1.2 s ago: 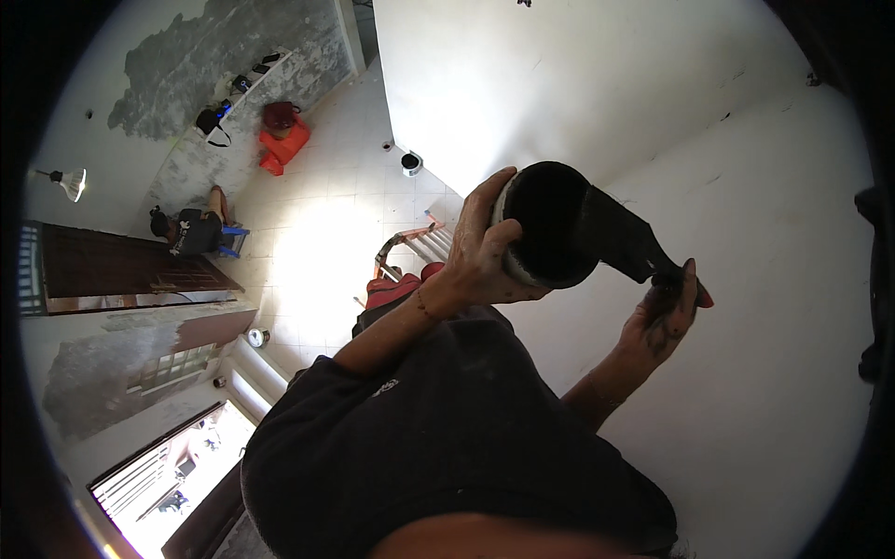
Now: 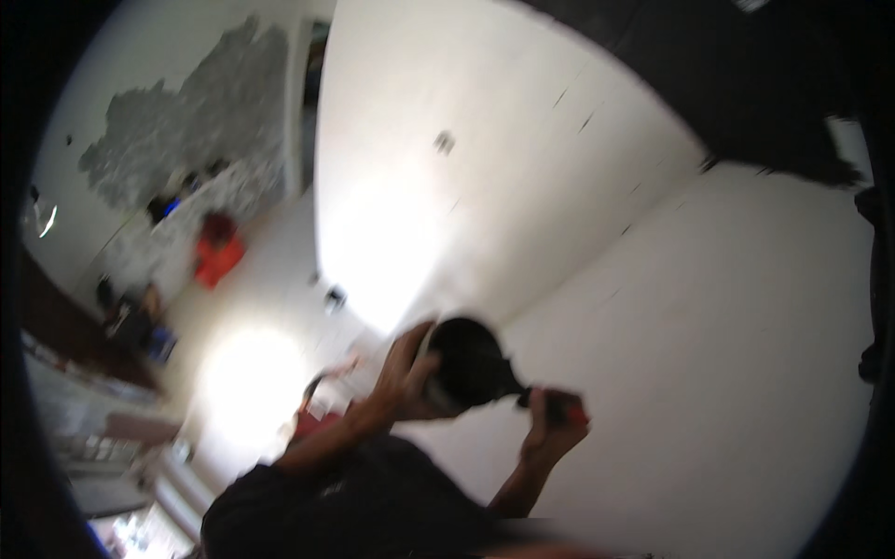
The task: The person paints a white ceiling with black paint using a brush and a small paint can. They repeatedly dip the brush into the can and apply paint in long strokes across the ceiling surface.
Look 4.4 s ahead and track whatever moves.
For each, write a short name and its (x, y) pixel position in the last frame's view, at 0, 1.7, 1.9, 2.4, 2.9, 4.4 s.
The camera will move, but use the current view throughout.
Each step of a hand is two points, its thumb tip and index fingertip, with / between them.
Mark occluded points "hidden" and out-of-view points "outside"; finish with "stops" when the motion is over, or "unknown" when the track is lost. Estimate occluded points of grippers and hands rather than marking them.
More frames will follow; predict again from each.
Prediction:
small can of black paint: (460, 365) (453, 319) (453, 324) (445, 328) (435, 323) (436, 332)
paintbrush with red-tipped handle: (520, 393) hidden (774, 27) (758, 14) (763, 8) (747, 7)
left hand: (464, 399)/(439, 353) (446, 376)/(433, 286) (445, 380)/(433, 291) (437, 384)/(423, 297) (432, 381)/(412, 291) (424, 374)/(416, 294)

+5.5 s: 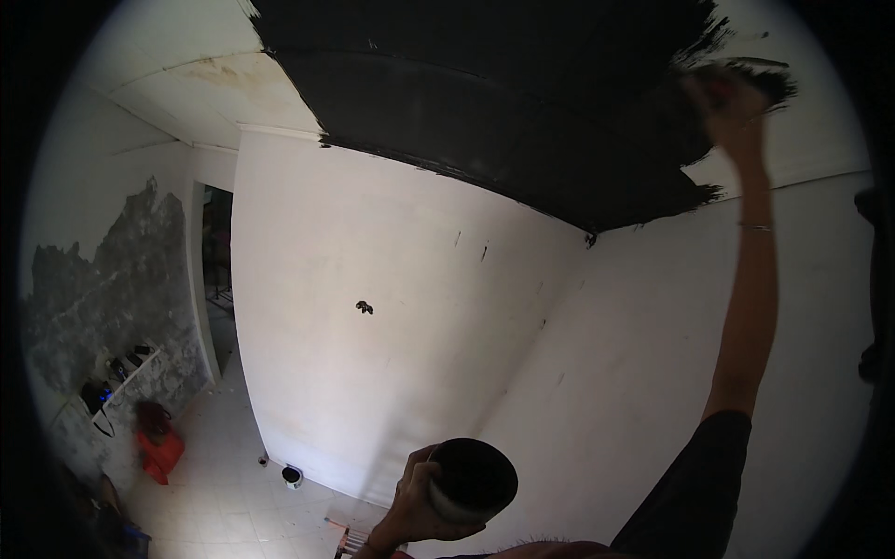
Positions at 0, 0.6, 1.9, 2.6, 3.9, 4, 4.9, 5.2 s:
small can of black paint: (471, 481) (461, 473) (465, 481) (456, 481) (440, 483) (440, 483) (443, 485) (451, 485)
paintbrush with red-tipped handle: (691, 84) (775, 70) (719, 117) (825, 94) (587, 145) (599, 127) (617, 115) (781, 83)
left hand: (481, 522)/(440, 463) (471, 511)/(431, 453) (467, 511)/(436, 458) (465, 521)/(425, 465) (452, 523)/(408, 463) (451, 523)/(409, 463) (455, 526)/(412, 466) (464, 525)/(424, 466)
right hand: (685, 78)/(701, 74) (782, 76)/(791, 69) (701, 141)/(702, 112) (799, 105)/(813, 100) (580, 175)/(579, 161) (595, 150)/(598, 135) (613, 131)/(618, 120) (762, 99)/(777, 93)

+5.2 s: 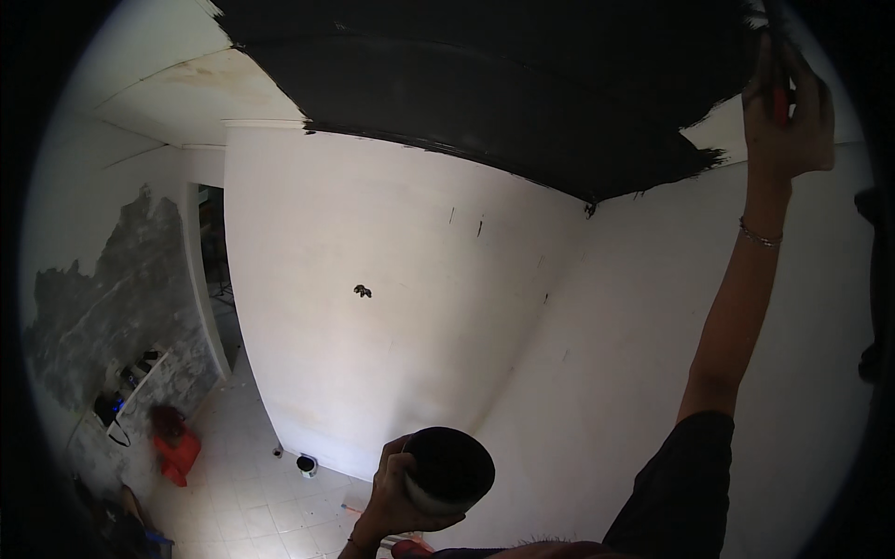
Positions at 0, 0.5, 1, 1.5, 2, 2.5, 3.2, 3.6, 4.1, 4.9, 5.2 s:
small can of black paint: (447, 471) (448, 478) (445, 465) (465, 470) (502, 479) (534, 492) (531, 493) (528, 491) (531, 492) (521, 483) (512, 485)
paintbrush with red-tipped handle: (776, 35) (621, 135) (810, 98) (543, 440) (545, 472) (556, 479) stops
left hand: (462, 511)/(418, 452) (462, 520)/(416, 460) (466, 507)/(412, 455) (479, 502)/(442, 470) (512, 508)/(488, 480) (536, 514)/(526, 492) (537, 520)/(526, 493) (536, 517)/(524, 493) (539, 516)/(527, 497) (537, 509)/(511, 487) (527, 510)/(507, 488)
right hand: (758, 52)/(774, 45) (613, 161)/(615, 144) (794, 100)/(806, 96) (580, 441)/(587, 437) (550, 470)/(560, 466) (550, 473)/(559, 471) (557, 467)/(566, 466) (551, 470)/(561, 472) (556, 468)/(567, 467) (575, 464)/(580, 463) (578, 461)/(579, 464)

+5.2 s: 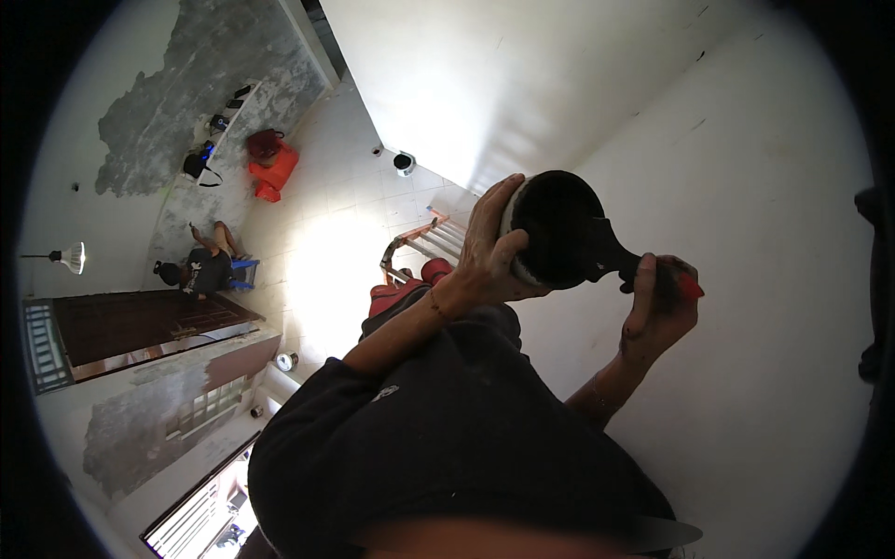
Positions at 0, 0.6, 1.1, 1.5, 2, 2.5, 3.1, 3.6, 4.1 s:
small can of black paint: (552, 231) (550, 239) (567, 232) (561, 230) (578, 227) (578, 231) (579, 226) (593, 230) (602, 231)
paintbrush with red-tipped handle: (615, 257) (618, 266) (619, 254) (613, 256) (624, 251) (617, 252) (631, 256) (661, 280) (674, 279)
left hand: (559, 280)/(535, 230) (548, 285)/(529, 239) (565, 277)/(551, 213) (561, 272)/(563, 204) (577, 267)/(576, 211) (579, 264)/(569, 214) (572, 264)/(564, 203) (586, 277)/(579, 213) (573, 285)/(592, 198)
right hand: (654, 255)/(653, 260) (651, 257)/(650, 267) (625, 245)/(630, 262) (623, 248)/(627, 265) (633, 244)/(638, 259) (622, 240)/(628, 256) (647, 242)/(642, 274) (697, 287)/(694, 290) (716, 293)/(714, 298)

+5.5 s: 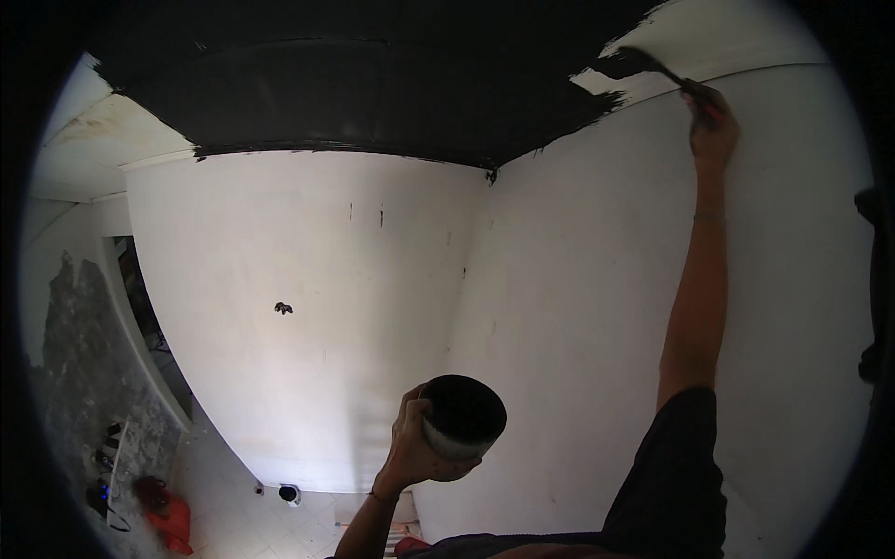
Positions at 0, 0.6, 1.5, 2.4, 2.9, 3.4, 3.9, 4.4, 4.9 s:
small can of black paint: (461, 416) (447, 433) (436, 442) (439, 441) (440, 441) (442, 441) (437, 440) (438, 443) (429, 445)
paintbrush with red-tipped handle: (668, 74) (646, 98) (615, 107) (646, 70) (690, 51) (727, 49) (771, 43) (645, 79) (731, 48)
left hand: (478, 458)/(434, 401) (465, 475)/(417, 417) (459, 483)/(405, 430) unknown
right hand: (681, 94)/(687, 84) (648, 117)/(656, 110) (617, 113)/(622, 104) (648, 75)/(656, 67) (703, 55)/(708, 51) (740, 55)/(742, 50) (786, 60)/(795, 62) (628, 98)/(640, 78) (744, 58)/(745, 54)

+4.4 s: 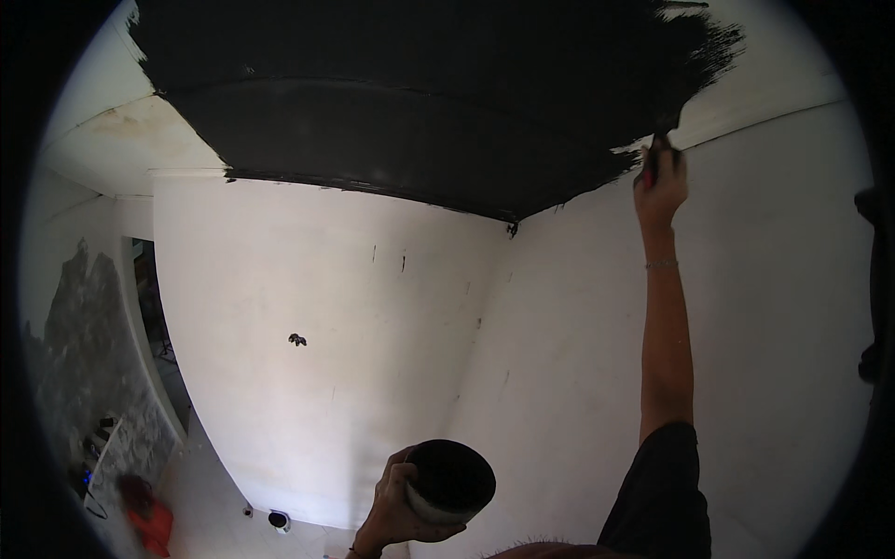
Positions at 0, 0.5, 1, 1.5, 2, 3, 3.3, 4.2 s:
small can of black paint: (449, 482) (440, 484) (436, 484) (431, 488) (423, 488) (422, 497) stops
paintbrush with red-tipped handle: (660, 136) (737, 98) (695, 115) (772, 103) (627, 160) (647, 164) (647, 164) (668, 155)
left hand: (462, 524)/(419, 465) (454, 525)/(410, 467) (452, 526)/(408, 469) (449, 530)/(404, 475) (443, 530)/(397, 476) (441, 538)/(392, 485) (441, 545)/(390, 491) (438, 540)/(386, 490)
right hand: (644, 155)/(655, 135) (748, 107)/(750, 102) (678, 125)/(692, 118) (774, 120)/(780, 122) (635, 162)/(637, 152) (651, 175)/(656, 168) (651, 176)/(656, 172) (680, 176)/(684, 169)

